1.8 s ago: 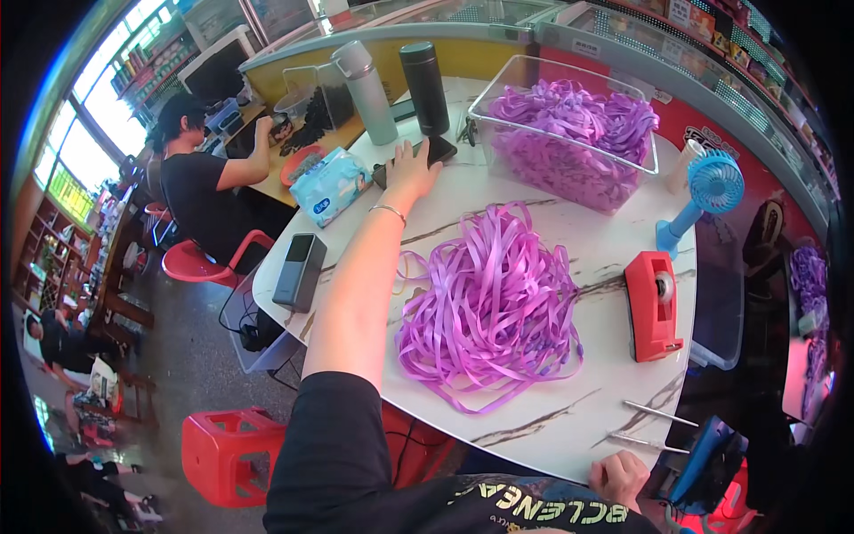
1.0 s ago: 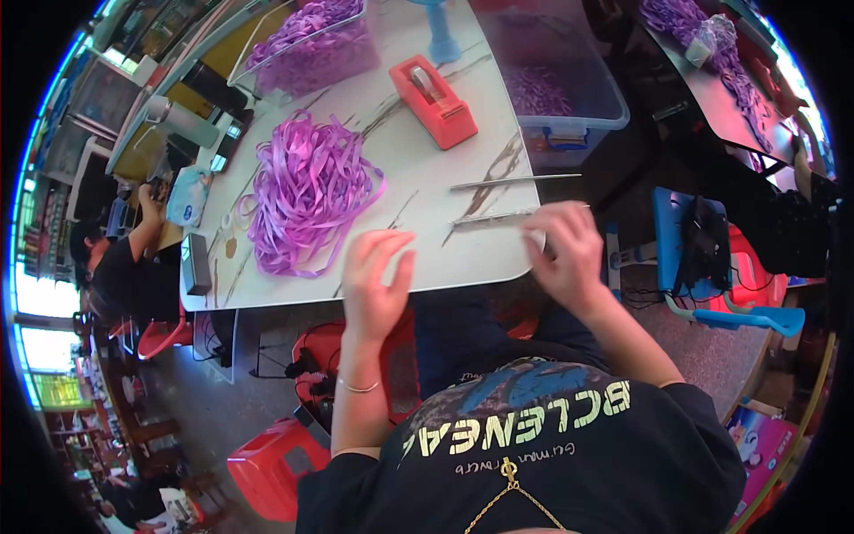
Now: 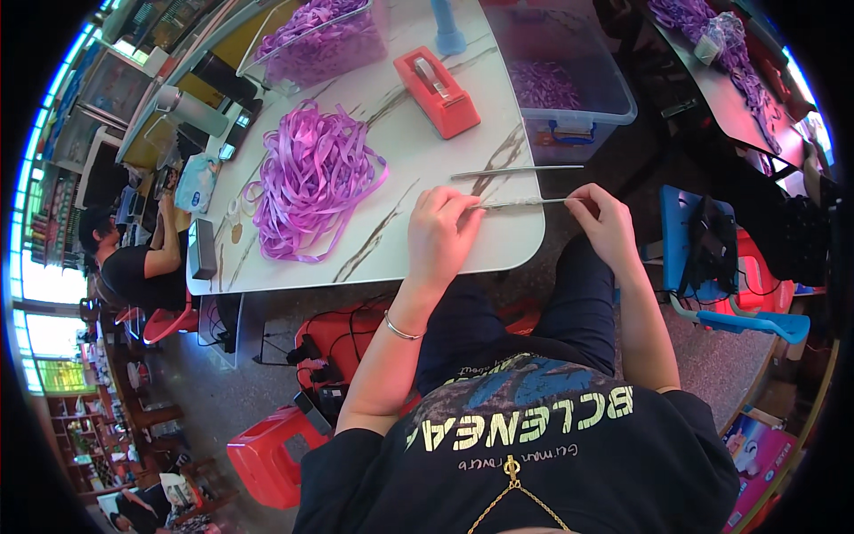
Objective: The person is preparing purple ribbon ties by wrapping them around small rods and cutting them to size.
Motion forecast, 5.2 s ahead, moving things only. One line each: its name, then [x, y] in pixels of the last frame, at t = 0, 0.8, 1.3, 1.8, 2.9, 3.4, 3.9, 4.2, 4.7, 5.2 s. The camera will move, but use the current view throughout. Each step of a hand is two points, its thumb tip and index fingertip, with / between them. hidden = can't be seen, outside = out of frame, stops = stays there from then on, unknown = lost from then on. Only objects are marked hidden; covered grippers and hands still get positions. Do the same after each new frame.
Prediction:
purple ribbon loop: hidden hidden hidden hidden hidden [233, 127] [262, 96] [231, 76] [207, 19] [266, 70]
left hand: [477, 214]/[475, 204] [460, 217]/[460, 208] [459, 225]/[459, 212] [478, 274]/[475, 257] [348, 110]/[349, 115] [232, 68]/[237, 69] [254, 43]/[257, 45] [202, 10]/[212, 7] outside [98, 77]/[120, 75]
right hand: [572, 204]/[575, 197] [584, 200]/[581, 194] [520, 236]/[521, 232] [517, 251]/[514, 245] [490, 271]/[489, 261] [485, 275]/[483, 267] [495, 272]/[494, 264] [491, 273]/[490, 265] [404, 193]/[386, 167] [283, 123]/[270, 106]

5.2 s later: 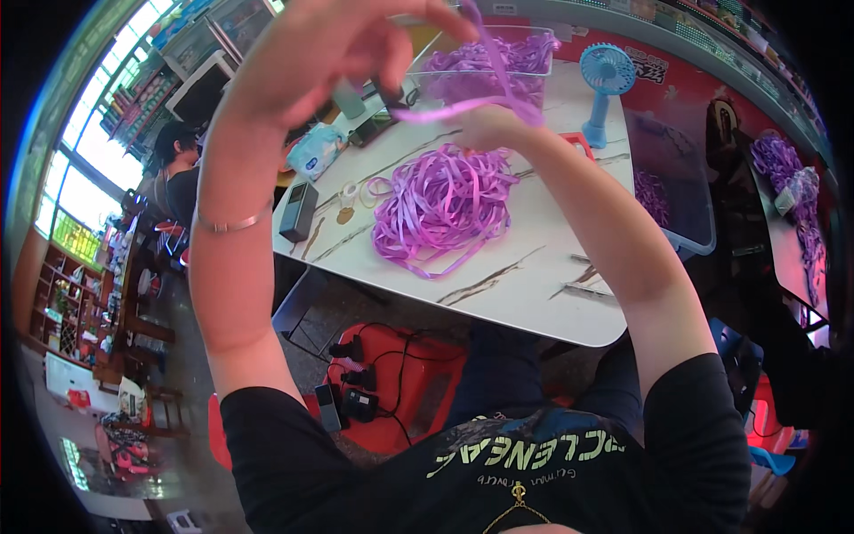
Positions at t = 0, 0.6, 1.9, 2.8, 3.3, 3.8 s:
purple ribbon loop: [487, 96] [575, 346] [613, 374] [633, 334] [644, 355] [650, 357]
left hand: outside/[431, 13] [567, 312]/[570, 319] [616, 345]/[621, 352] [589, 292]/[589, 314] [575, 353]/[570, 360] [576, 349]/[582, 345]
right hand: [450, 142]/[439, 120] [603, 322]/[593, 280] [632, 337]/[633, 332] [650, 392]/[652, 383] [678, 370]/[707, 342] [674, 376]/[699, 358]

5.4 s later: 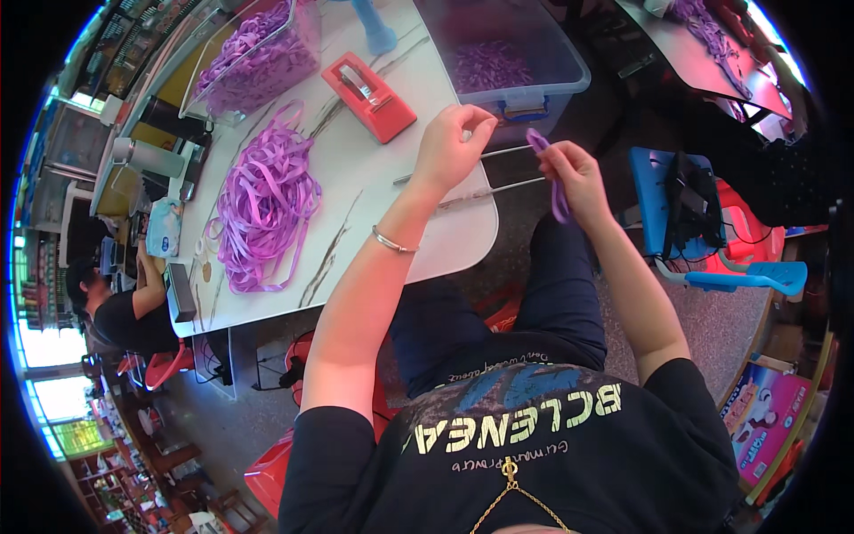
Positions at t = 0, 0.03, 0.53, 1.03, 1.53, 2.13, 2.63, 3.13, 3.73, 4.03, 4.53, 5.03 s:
purple ribbon loop: [550, 171] [543, 159] [505, 165] [516, 204] [527, 254] [545, 268] [484, 81] [499, 158] [519, 225] [506, 147] [508, 176] [498, 148]
left hand: [492, 126]/[489, 120] [492, 125]/[488, 119] [503, 148]/[495, 145] [499, 148]/[489, 149] [496, 140]/[489, 140] [497, 141]/[490, 141] [497, 188]/[493, 163] [482, 188]/[490, 157] [477, 183]/[491, 156] [479, 185]/[489, 156] [479, 187]/[495, 149] [481, 183]/[485, 139]
right hand: [549, 151]/[540, 158] [542, 151]/[534, 158] [510, 171]/[503, 174] [527, 248]/[521, 250] [547, 367]/[540, 364] [572, 403]/[558, 376] outside/[448, 4] [478, 100]/[469, 115] [546, 297]/[531, 296] [519, 100]/[498, 108] [509, 183]/[498, 183] [503, 115]/[484, 103]

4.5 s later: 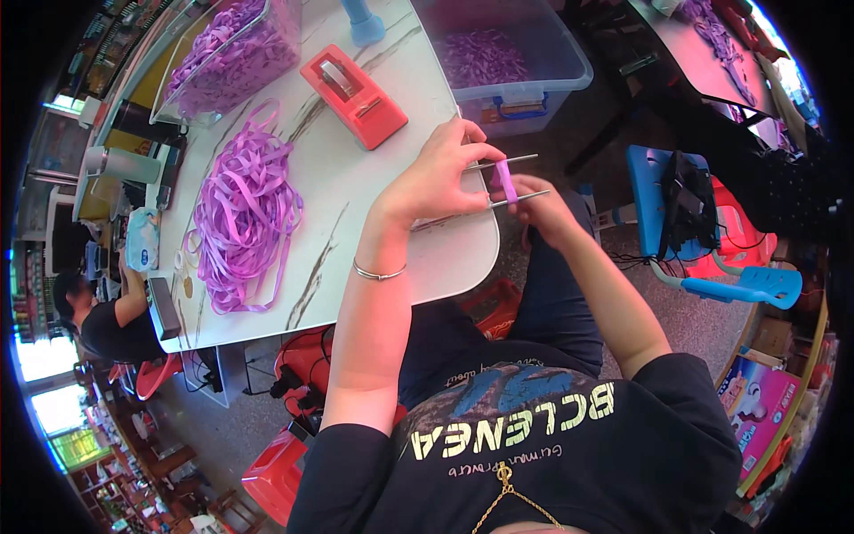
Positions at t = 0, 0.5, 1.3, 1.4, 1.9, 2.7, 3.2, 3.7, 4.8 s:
purple ribbon loop: [507, 183] [498, 153] [506, 179] [508, 179] [510, 186] [513, 190] [513, 188] [517, 199] [518, 199]
left hand: [478, 197]/[496, 155] [480, 193]/[486, 144] [479, 189]/[493, 154] [485, 187]/[486, 154] [488, 217]/[521, 217] [520, 240]/[520, 196] [523, 239]/[514, 198] [523, 239]/[522, 194] [523, 240]/[525, 192]
right hand: [507, 189]/[495, 187] [503, 115]/[483, 101] [512, 203]/[506, 206] [514, 208]/[508, 214] [518, 209]/[515, 222] [426, 81]/[418, 86] [360, 87]/[367, 93] [383, 123]/[395, 131] [383, 112]/[406, 121]

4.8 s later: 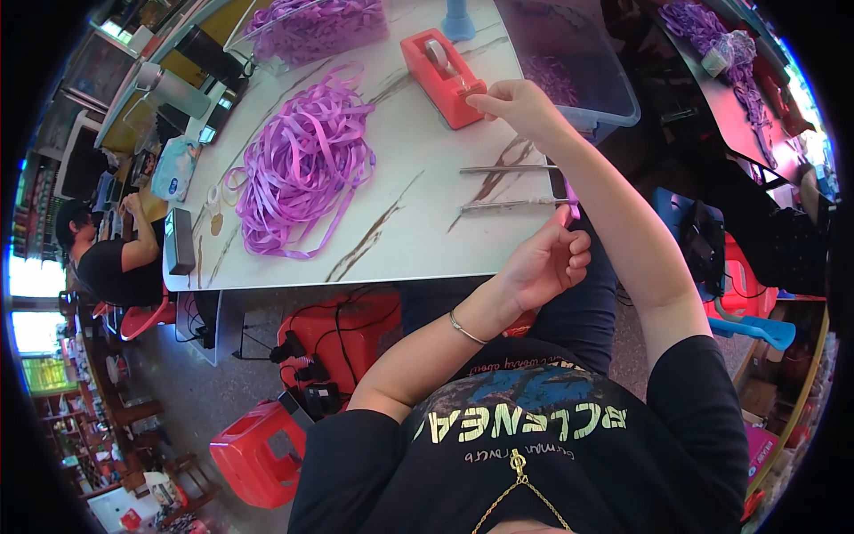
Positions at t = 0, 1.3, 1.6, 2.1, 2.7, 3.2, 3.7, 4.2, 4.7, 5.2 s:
right hand: [469, 99]/[484, 114] [569, 191]/[591, 184] [588, 163]/[589, 177] [565, 189]/[544, 188] [560, 184]/[533, 177] [573, 185]/[560, 194] [575, 184]/[563, 195] [557, 189]/[546, 198] [586, 173]/[587, 191] [543, 187]/[568, 175]

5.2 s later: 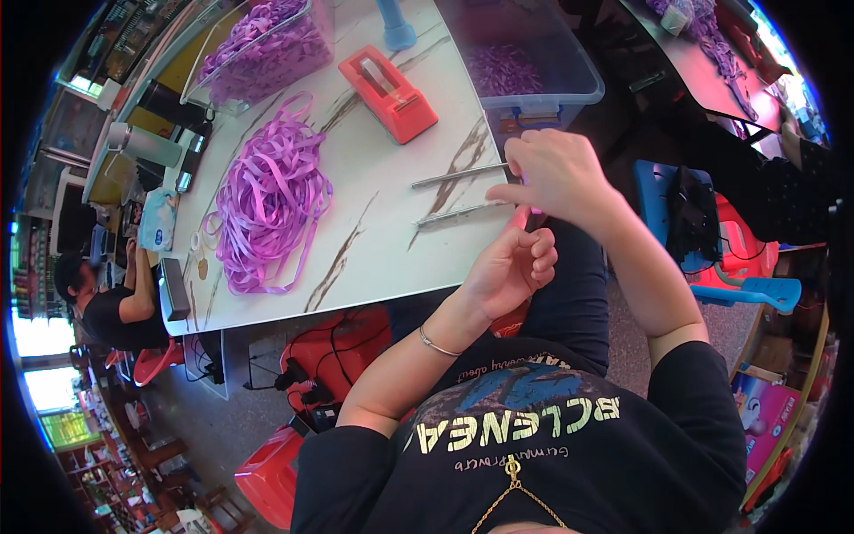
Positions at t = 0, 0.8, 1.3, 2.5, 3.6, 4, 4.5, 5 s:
right hand: [502, 187]/[528, 170] [515, 181]/[527, 181] [529, 179]/[527, 171] [548, 182]/[557, 169] [526, 185]/[525, 189] [517, 189]/[509, 195] [528, 168]/[505, 172] [521, 152]/[510, 162]

